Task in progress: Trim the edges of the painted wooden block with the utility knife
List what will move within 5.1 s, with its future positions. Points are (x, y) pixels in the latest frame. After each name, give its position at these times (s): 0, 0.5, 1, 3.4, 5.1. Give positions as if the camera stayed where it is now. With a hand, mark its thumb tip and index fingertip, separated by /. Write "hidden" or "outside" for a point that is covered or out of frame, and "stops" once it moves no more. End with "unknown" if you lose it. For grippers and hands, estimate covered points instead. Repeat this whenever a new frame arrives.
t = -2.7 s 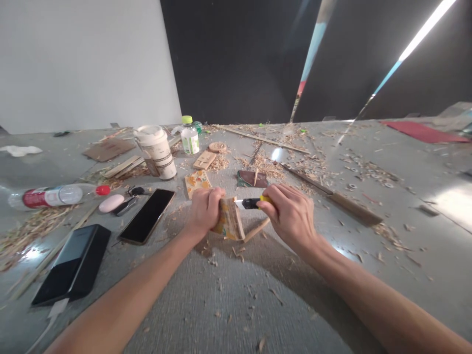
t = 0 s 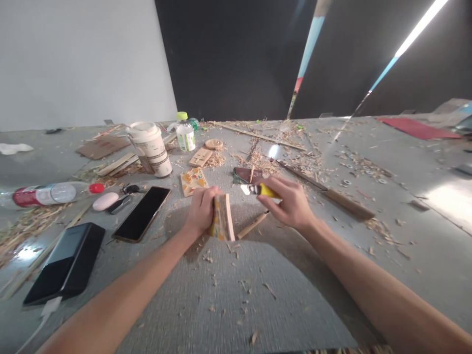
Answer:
yellow painted wooden block: hidden (218, 210) (220, 212) (232, 224) (230, 224)
yellow utility knife: (267, 191) (255, 210) (253, 213) (258, 200) (286, 175)
right hand: (260, 195)/(259, 191) (248, 221)/(246, 211) (250, 221)/(244, 213) (254, 212)/(246, 198) (277, 174)/(272, 174)

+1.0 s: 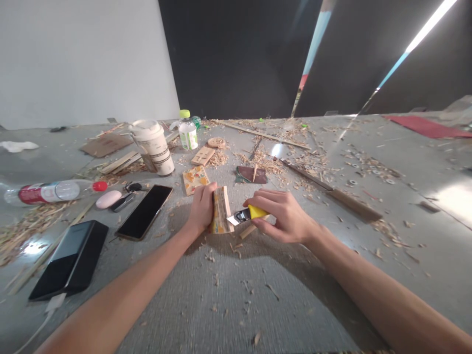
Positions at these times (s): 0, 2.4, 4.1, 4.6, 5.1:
yellow painted wooden block: (222, 211) (234, 224) (232, 224) (220, 210) hidden
yellow utility knife: (256, 212) (261, 200) (290, 175) (255, 213) (255, 211)
left hand: (212, 187)/(216, 193) (223, 190)/(221, 208) (230, 200)/(231, 217) (208, 184)/(217, 193) unknown
right hand: (253, 221)/(246, 213) (257, 211)/(249, 197) (281, 173)/(276, 173) (250, 223)/(246, 212) (250, 220)/(246, 210)

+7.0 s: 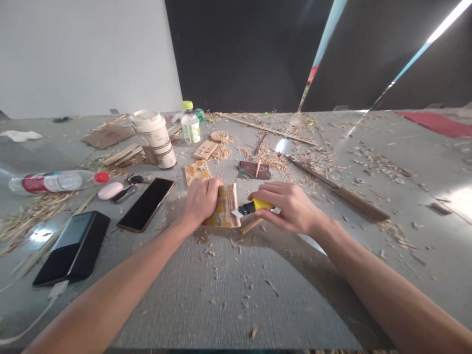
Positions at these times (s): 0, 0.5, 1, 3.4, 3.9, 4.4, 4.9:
yellow utility knife: (260, 205) (271, 190) (300, 166) (254, 196) stops
left hand: (215, 180)/(216, 196) (220, 182)/(219, 198) (223, 183)/(221, 203) (212, 181)/(208, 191) (215, 182)/(211, 193) (177, 118)/(158, 100) (169, 134)/(149, 124)
right hand: (255, 212)/(252, 203) (263, 196)/(262, 190) (288, 165)/(287, 173) unknown

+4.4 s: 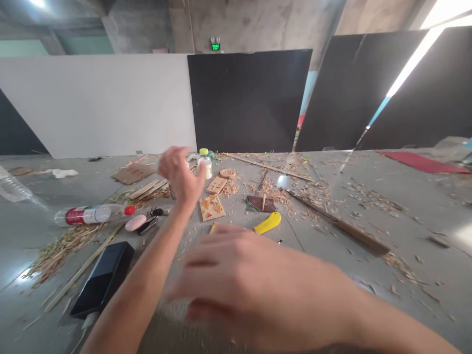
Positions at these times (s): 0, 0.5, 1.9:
white lidded paper coffee cup: (188, 167) (180, 180) (244, 203)
left hand: (203, 167)/(192, 156) (191, 176)/(176, 168) (254, 219)/(247, 191)
right hand: (203, 293)/(183, 291) (254, 207)/(243, 207) (260, 204)/(234, 168)

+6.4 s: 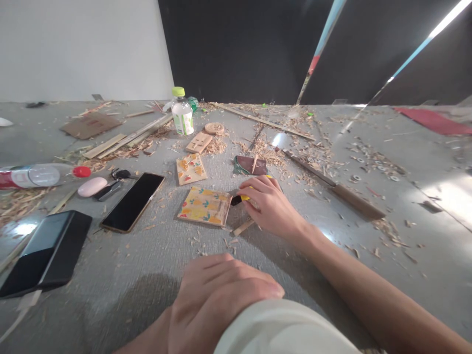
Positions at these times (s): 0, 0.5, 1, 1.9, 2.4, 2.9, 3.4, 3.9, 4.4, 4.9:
yellow painted wooden block: (205, 206) (205, 206) (205, 206) (205, 206) (205, 206) (205, 206) (212, 201) (197, 194) (198, 199) (205, 196)
yellow utility knife: (246, 198) (246, 198) (246, 198) (246, 198) (246, 198) (250, 195) (251, 190) (250, 189) (241, 195) (239, 198)
white lidded paper coffee cup: hidden hidden (243, 255) (226, 242) (124, 122) (135, 132) stops
right hand: (245, 199)/(237, 198) (245, 192)/(251, 204) (367, 318)/(257, 177) (268, 288)/(256, 193) (263, 194)/(246, 188) (253, 196)/(250, 192) (253, 193)/(251, 191) (253, 196)/(252, 197) (243, 206)/(245, 207) (240, 208)/(240, 205)

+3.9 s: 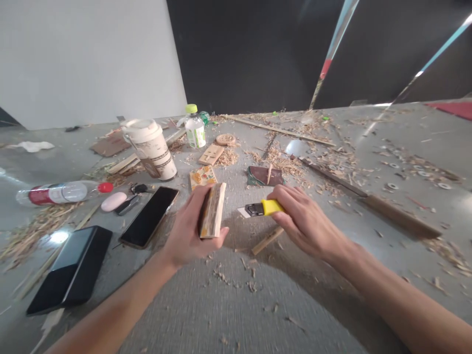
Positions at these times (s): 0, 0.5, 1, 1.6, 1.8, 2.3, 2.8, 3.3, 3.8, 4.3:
yellow painted wooden block: (212, 211) (213, 217) (221, 215) (202, 248) (200, 251) (198, 255) (198, 258) (197, 260) (206, 261) (210, 262)
yellow utility knife: (270, 206) (260, 213) (257, 216) (245, 229) (244, 232) (243, 235) (242, 237) (242, 237) (256, 228) (254, 239)
left hand: (224, 227)/(221, 193) (223, 230)/(228, 196) (225, 226)/(231, 189) (234, 234)/(228, 220) (236, 235)/(226, 222) (235, 239)/(222, 228) (229, 239)/(223, 228) (229, 233)/(227, 229) (238, 241)/(221, 244) (239, 245)/(219, 246)
right hand: (272, 212)/(269, 212) (262, 223)/(263, 223) (258, 225)/(257, 221) (250, 241)/(250, 237) (248, 244)/(249, 240) (246, 248)/(249, 246) (244, 247)/(242, 236) (248, 248)/(248, 236) (261, 232)/(266, 241) (261, 228)/(271, 251)

